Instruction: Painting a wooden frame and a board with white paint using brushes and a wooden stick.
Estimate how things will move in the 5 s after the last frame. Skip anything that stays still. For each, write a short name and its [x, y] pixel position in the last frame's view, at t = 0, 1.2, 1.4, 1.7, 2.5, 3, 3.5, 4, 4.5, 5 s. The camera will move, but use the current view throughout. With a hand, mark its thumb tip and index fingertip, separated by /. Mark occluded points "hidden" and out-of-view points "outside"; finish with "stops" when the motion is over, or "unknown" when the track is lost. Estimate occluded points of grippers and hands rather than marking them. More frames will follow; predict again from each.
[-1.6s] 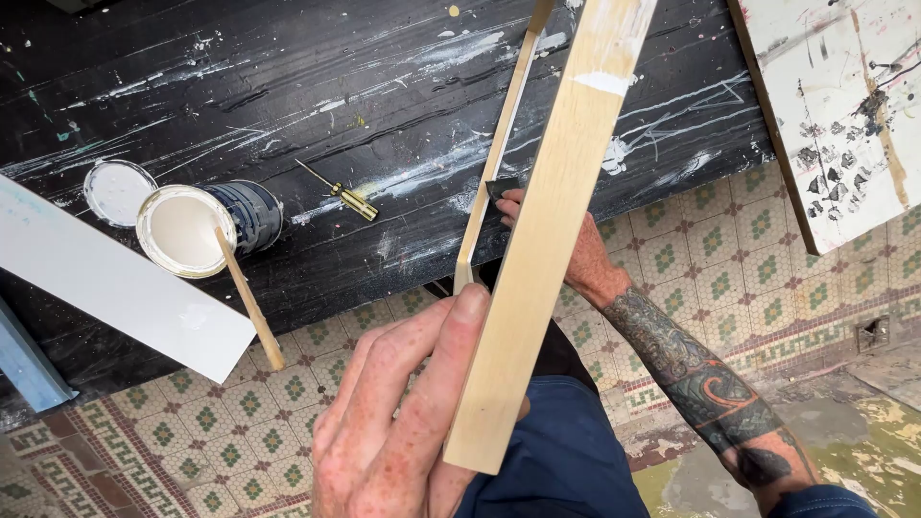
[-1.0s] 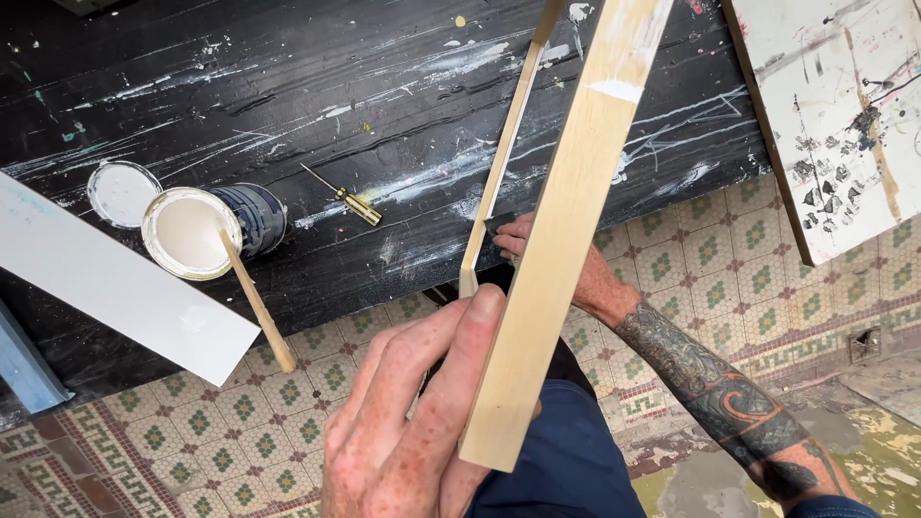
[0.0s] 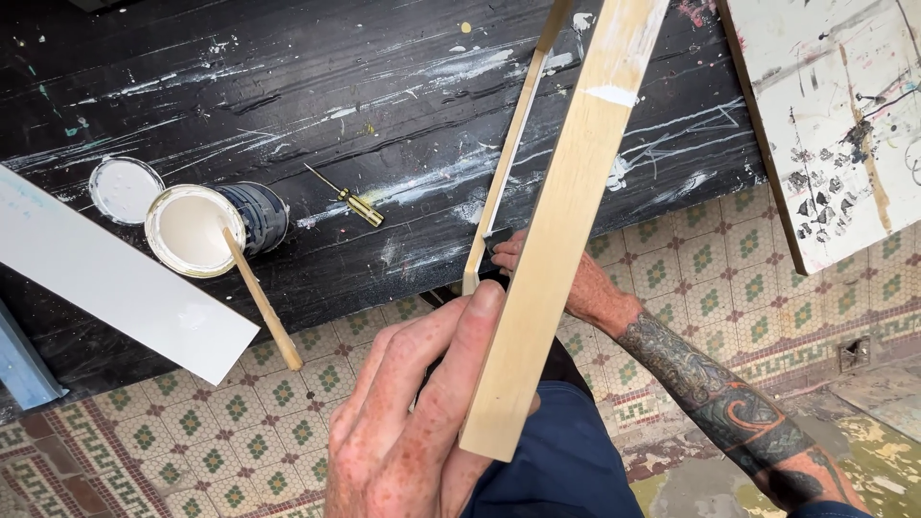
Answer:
small light wooden frame: [567, 216] [554, 212] [553, 211] [549, 208] [527, 199] [523, 200] [557, 197] [564, 222] [573, 220] [554, 213]
black foam brush with wooden handle: [499, 240] [489, 261] [500, 246] [497, 237] [517, 221] [529, 211] [515, 224] [502, 236] [498, 249] [555, 232]
left hand: [527, 380]/[493, 293] [515, 380]/[479, 291] [514, 379]/[473, 293] [517, 382]/[470, 293] [504, 389]/[451, 310] [505, 392]/[450, 318] [512, 380]/[474, 325] [502, 402]/[477, 358] [507, 402]/[481, 355] [501, 421]/[468, 361]
right hand: [528, 266]/[527, 260] [516, 274]/[518, 268] [515, 252]/[516, 247] [507, 239]/[509, 234] [499, 257]/[494, 240] [506, 238]/[510, 228] [519, 283]/[529, 286] [498, 243]/[500, 238] [493, 251]/[493, 247] [518, 231]/[526, 210]

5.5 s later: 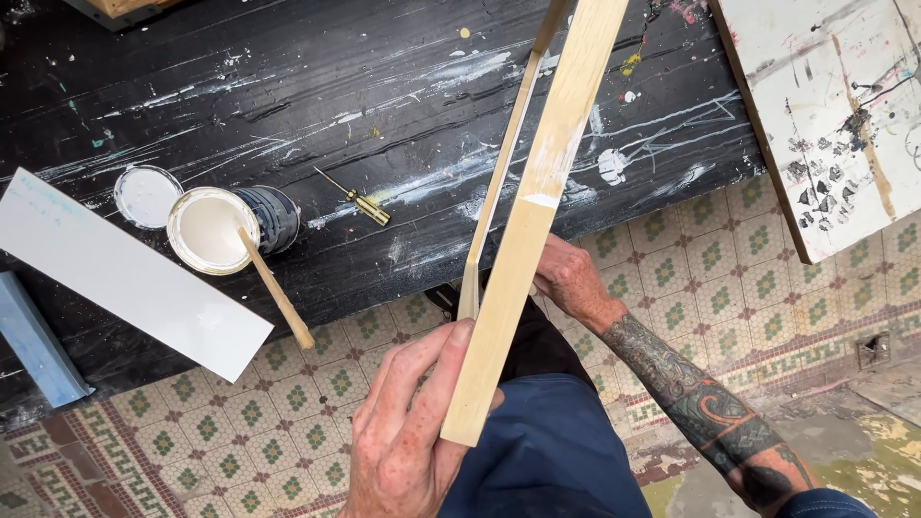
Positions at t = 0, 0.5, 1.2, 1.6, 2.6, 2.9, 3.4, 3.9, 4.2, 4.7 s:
small light wooden frame: [540, 201] [537, 202] [539, 201] [540, 191] [599, 117] [610, 119] [616, 127] [611, 129] [615, 127] [622, 128]
black foam brush with wooden handle: hidden hidden hidden [490, 247] [822, 33] outside [822, 353] [858, 302] [800, 384] outside
left hand: [494, 392]/[461, 332] [492, 394]/[459, 335] [488, 392]/[458, 331] [495, 392]/[461, 333] [527, 389]/[503, 329] [534, 384]/[507, 329] [522, 380]/[502, 327] [523, 384]/[504, 329] [524, 380]/[505, 330] [522, 384]/[512, 324]
right hand: [525, 260]/[525, 272] [516, 264]/[515, 265] [531, 257]/[530, 246] [505, 230]/[507, 212] [773, 74]/outside [814, 54]/outside [736, 382]/[751, 323] [742, 323]/[791, 259] [767, 396]/[723, 341] outside

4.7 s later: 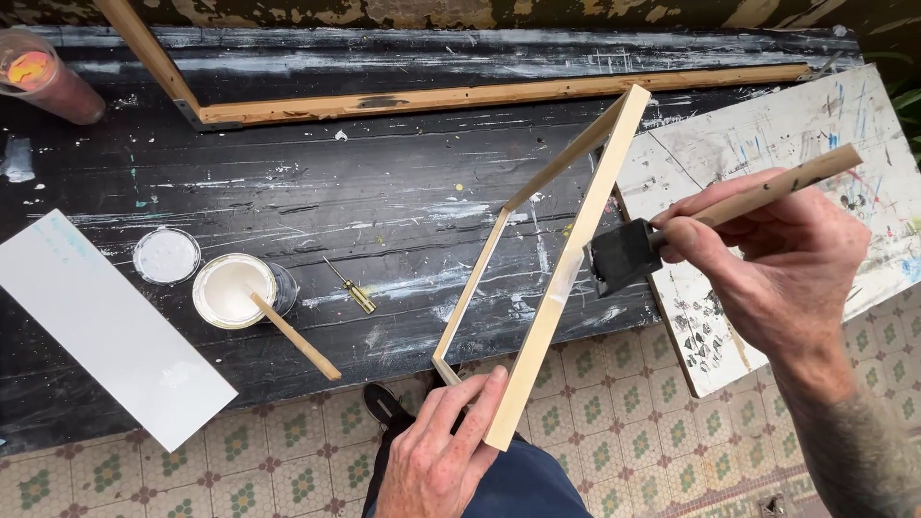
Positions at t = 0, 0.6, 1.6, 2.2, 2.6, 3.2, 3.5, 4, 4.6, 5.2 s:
small light wooden frame: [570, 262] [570, 259] [571, 259] [574, 259] [573, 260] [570, 261] [568, 260] [566, 260] [567, 259] [544, 239]
black foam brush with wooden handle: [705, 219] [672, 239] [652, 264] [651, 243] [680, 199] [698, 193] [686, 219] [679, 218] [683, 228] [763, 172]
left hand: [492, 430]/[498, 369] [490, 436]/[499, 370] [497, 428]/[501, 370] [496, 436]/[505, 372] [495, 428]/[503, 372] [497, 423]/[503, 370] [496, 420]/[502, 371] [496, 423]/[500, 368] [498, 420]/[501, 370] [492, 402]/[476, 352]
right hand: [663, 222]/[686, 202] [621, 233]/[657, 243] [608, 265]/[640, 263] [636, 253]/[646, 222] [652, 206]/[672, 183] [672, 200]/[689, 179] [664, 229]/[674, 200] [653, 232]/[666, 206] [658, 245]/[666, 216] [743, 160]/[760, 148]

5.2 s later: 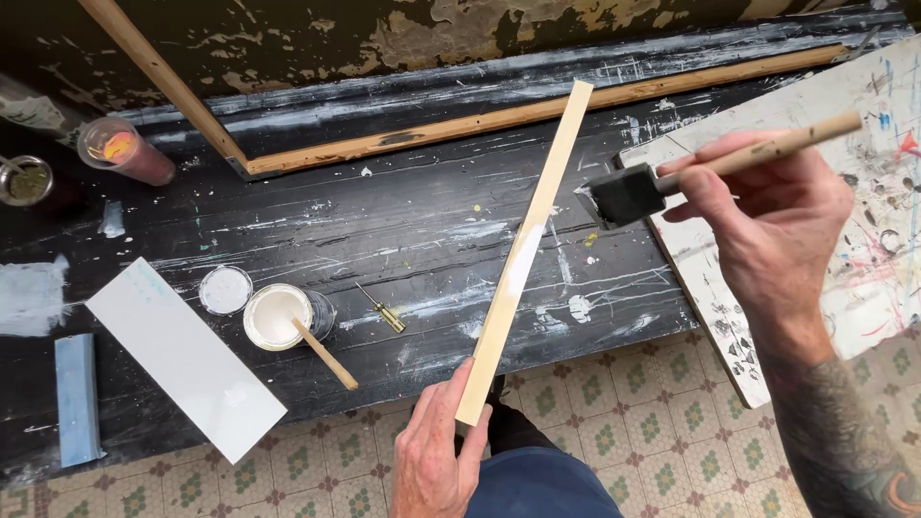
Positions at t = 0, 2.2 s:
small light wooden frame: [525, 252] [267, 430]
black foam brush with wooden handle: [705, 173] [739, 358]
left hand: [486, 408]/[466, 361] outside
right hand: [684, 163]/[699, 150] [530, 457]/[620, 419]

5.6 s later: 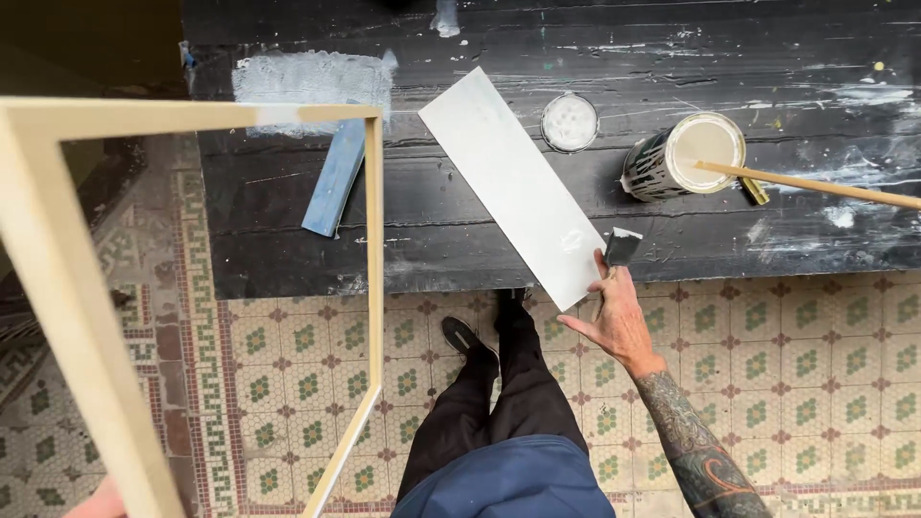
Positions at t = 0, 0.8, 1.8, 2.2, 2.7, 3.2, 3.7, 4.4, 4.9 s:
small light wooden frame: hidden [349, 291] [359, 295] [357, 303] [359, 281] [361, 287] [359, 286] [347, 291] [351, 330]
black foam brush with wooden handle: [613, 262] [602, 267] [537, 210] [535, 211] [573, 213] [551, 212] [547, 214] [504, 261] hidden
white rectangular board: [515, 187] [504, 163] [493, 195] stops
right hand: [563, 316]/[594, 292] [614, 270]/[597, 249] [533, 215]/[543, 216] [535, 215]/[542, 216] [575, 202]/[566, 209] [547, 216]/[547, 209] [540, 219]/[541, 214] [498, 265]/[499, 255] [440, 319]/[449, 322]

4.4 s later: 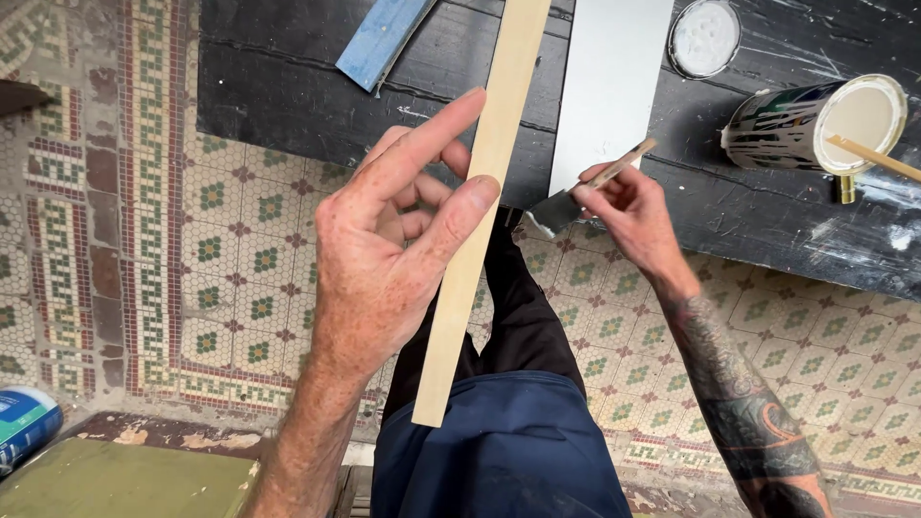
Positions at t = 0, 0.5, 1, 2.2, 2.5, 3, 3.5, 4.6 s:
small light wooden frame: [486, 173] [477, 232] [483, 236] [510, 181] [514, 177] [515, 177] [512, 170] [496, 228]
black foam brush with wooden handle: [587, 189] hidden hidden hidden hidden [484, 225] [476, 222] hidden
left hand: [486, 190]/[467, 101] [490, 193]/[476, 104] [502, 194]/[487, 106] [511, 198]/[498, 116] [514, 198]/[500, 117] [514, 198]/[501, 115] stops
right hand: [581, 192]/[582, 180] [485, 235]/[494, 241] [489, 237]/[494, 240] [495, 232]/[492, 230] [497, 231]/[492, 227] [504, 223]/[494, 216] [498, 251]/[502, 254] [493, 263]/[490, 259]

